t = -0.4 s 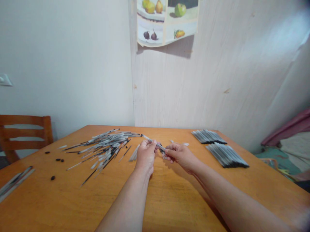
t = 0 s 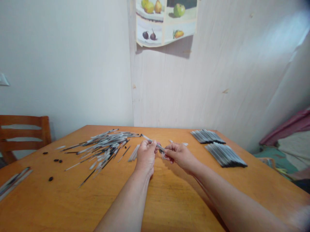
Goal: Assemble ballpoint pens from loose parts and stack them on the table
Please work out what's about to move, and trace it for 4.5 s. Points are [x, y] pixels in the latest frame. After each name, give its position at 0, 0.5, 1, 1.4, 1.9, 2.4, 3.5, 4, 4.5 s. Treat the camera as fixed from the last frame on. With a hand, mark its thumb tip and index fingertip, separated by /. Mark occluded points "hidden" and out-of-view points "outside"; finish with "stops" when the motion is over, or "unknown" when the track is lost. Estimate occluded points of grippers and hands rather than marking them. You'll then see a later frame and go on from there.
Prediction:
clear pen with black tip: [153, 143] [153, 143] [152, 141] [158, 140] [167, 147] [175, 140] hidden hidden hidden
left hand: [157, 140]/[155, 143] [158, 140]/[156, 143] [157, 140]/[155, 141] [163, 143]/[162, 141] [168, 152]/[169, 150] [164, 149]/[164, 144] [161, 148]/[159, 146] [159, 147]/[157, 144] unknown
right hand: [164, 152]/[166, 155] [164, 151]/[166, 154] [168, 146]/[169, 151] [172, 141]/[172, 144] [174, 142]/[172, 145] [189, 143]/[187, 146] [212, 138]/[212, 137] [215, 135]/[215, 137] [190, 138]/[189, 140]

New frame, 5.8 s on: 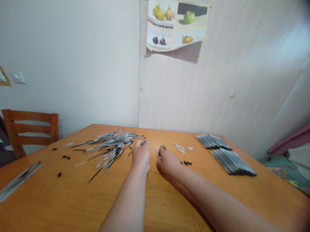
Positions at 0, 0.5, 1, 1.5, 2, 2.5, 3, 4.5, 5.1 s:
clear pen barrel: [157, 153] [164, 151] [152, 144] [152, 144] [155, 153] [156, 156] [160, 152] [165, 150] [166, 150]
left hand: [150, 143]/[149, 140] [164, 153]/[168, 152] [156, 144]/[157, 143] [156, 144]/[158, 145] [158, 147]/[157, 150] [160, 148]/[159, 151] [160, 145]/[161, 145] [170, 153]/[172, 153] [169, 152]/[171, 153]
right hand: [161, 159]/[160, 156] [171, 149]/[172, 150] [168, 158]/[168, 159] [168, 162]/[168, 160] [169, 161]/[169, 160] [167, 162]/[169, 161] [168, 156]/[170, 161] [188, 133]/[184, 139] [191, 158]/[193, 160]

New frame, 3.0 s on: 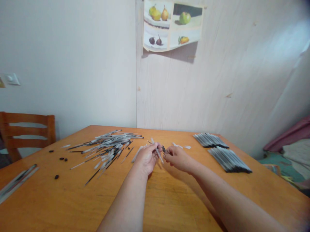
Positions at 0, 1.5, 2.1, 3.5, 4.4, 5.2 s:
clear pen barrel: [157, 151] [163, 150] [164, 150] [166, 152] [169, 154] [169, 155]
small black pen tip: hidden [189, 162] [189, 161] [190, 149] [179, 149] [178, 149]
left hand: [158, 145]/[159, 145] [167, 153]/[170, 153] [166, 152]/[169, 152] [169, 156]/[170, 157] [171, 158]/[172, 160] [172, 158]/[172, 161]
right hand: [166, 156]/[168, 160] [185, 133]/[181, 139] [189, 157]/[190, 159] [189, 157]/[190, 157] [179, 151]/[179, 150] [179, 153]/[177, 150]

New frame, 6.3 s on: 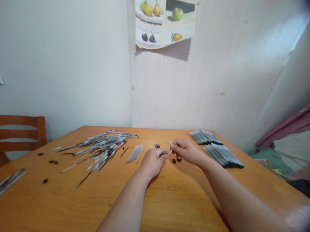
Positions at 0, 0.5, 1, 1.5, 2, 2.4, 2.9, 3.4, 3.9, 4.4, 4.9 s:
clear pen barrel: [164, 153] [163, 153] [163, 152] [164, 152] [165, 151] [166, 151] [166, 150] [158, 143] [154, 144] [154, 144] [147, 142]
small clear end cap: hidden hidden hidden hidden hidden hidden hidden hidden [177, 149] [177, 149] [168, 148]
left hand: [167, 156]/[168, 160] [168, 156]/[169, 159] [170, 154]/[169, 159] [168, 154]/[165, 155] [168, 155]/[165, 157] [168, 152]/[169, 157] [168, 153]/[168, 158] [161, 146]/[162, 150] [157, 145]/[158, 146] [158, 145]/[158, 145] [152, 140]/[150, 142]
right hand: [170, 146]/[174, 152] [170, 145]/[172, 151] [170, 144]/[169, 148] [169, 143]/[170, 148] [171, 141]/[172, 146] [172, 140]/[174, 145] [173, 140]/[172, 144] [183, 143]/[181, 142] [178, 151]/[178, 151] [177, 151]/[178, 151] [167, 148]/[170, 151]

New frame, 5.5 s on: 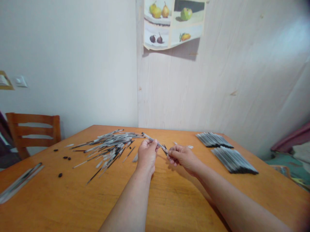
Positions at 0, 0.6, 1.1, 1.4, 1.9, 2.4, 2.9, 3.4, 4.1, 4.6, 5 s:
clear pen barrel: [154, 142] [157, 144] [157, 144] [157, 143] [158, 142] [160, 144] [175, 151] [187, 149] [230, 144] hidden hidden
left hand: [158, 139]/[156, 142] [161, 140]/[159, 143] [162, 141]/[160, 144] [162, 141]/[160, 144] [162, 140]/[160, 143] [165, 143]/[164, 143] [171, 154]/[174, 153] [172, 155]/[174, 149] [170, 153]/[170, 150] [168, 152]/[167, 150] [168, 152]/[167, 150]
right hand: [168, 153]/[170, 156] [167, 151]/[169, 154] [168, 151]/[170, 155] [168, 152]/[170, 155] [171, 149]/[171, 154] [173, 147]/[175, 151] [184, 151]/[186, 157] [201, 156]/[202, 160] [234, 146]/[232, 149] [224, 141]/[223, 141] [221, 140]/[220, 141]

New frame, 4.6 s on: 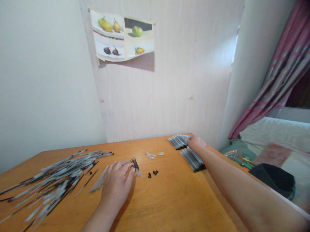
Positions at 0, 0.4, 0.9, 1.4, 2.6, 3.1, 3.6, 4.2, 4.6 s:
clear pen barrel: hidden hidden hidden hidden [117, 175] [124, 171] [123, 165] [117, 163] [118, 174]
left hand: [133, 170]/[134, 167] [133, 170]/[134, 167] [133, 169]/[133, 166] [120, 163]/[121, 161] [97, 165]/[98, 163] [117, 168]/[119, 162] [125, 167]/[127, 167] [120, 164]/[123, 163] [124, 167]/[123, 170]
right hand: [190, 142]/[190, 142] [188, 142]/[188, 142] [190, 140]/[190, 142] [178, 140]/[178, 141] [113, 184]/[123, 178] [131, 175]/[134, 175] [139, 159]/[141, 164] [141, 175]/[142, 174] [139, 174]/[142, 175]

